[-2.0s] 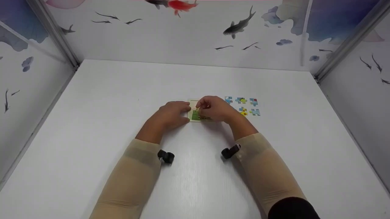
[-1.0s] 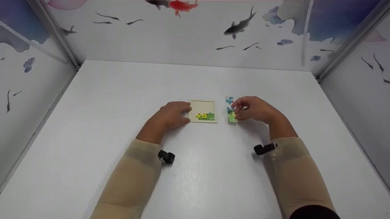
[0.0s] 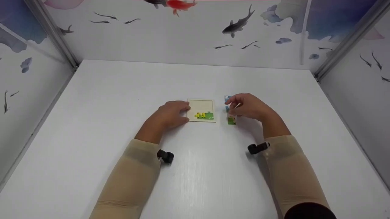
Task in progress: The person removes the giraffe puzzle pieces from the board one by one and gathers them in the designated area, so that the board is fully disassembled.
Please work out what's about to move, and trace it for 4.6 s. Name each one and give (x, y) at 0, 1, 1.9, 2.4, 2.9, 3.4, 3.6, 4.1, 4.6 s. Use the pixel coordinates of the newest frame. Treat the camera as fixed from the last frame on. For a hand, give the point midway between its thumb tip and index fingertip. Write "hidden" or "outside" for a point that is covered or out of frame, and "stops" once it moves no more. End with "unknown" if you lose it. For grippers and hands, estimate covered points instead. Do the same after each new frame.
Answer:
yellow and green puzzle piece: (200, 116) (200, 116) (201, 115) (202, 114) (205, 112) (206, 112) (207, 112) (238, 114) (245, 121)
right hand: (230, 110) (206, 114) (205, 117) (207, 112) (209, 110) (209, 109) (212, 109) (242, 109) (249, 116)

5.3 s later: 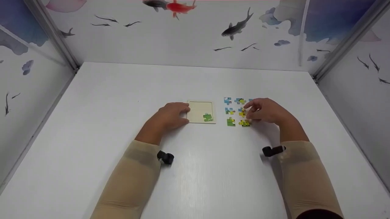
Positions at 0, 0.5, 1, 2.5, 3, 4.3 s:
green and teal puzzle piece: (208, 117) (208, 117) (208, 117) (208, 117) (208, 116) (257, 119)
right hand: (248, 114) (226, 108) (212, 112) (211, 117) (211, 117) (258, 112)

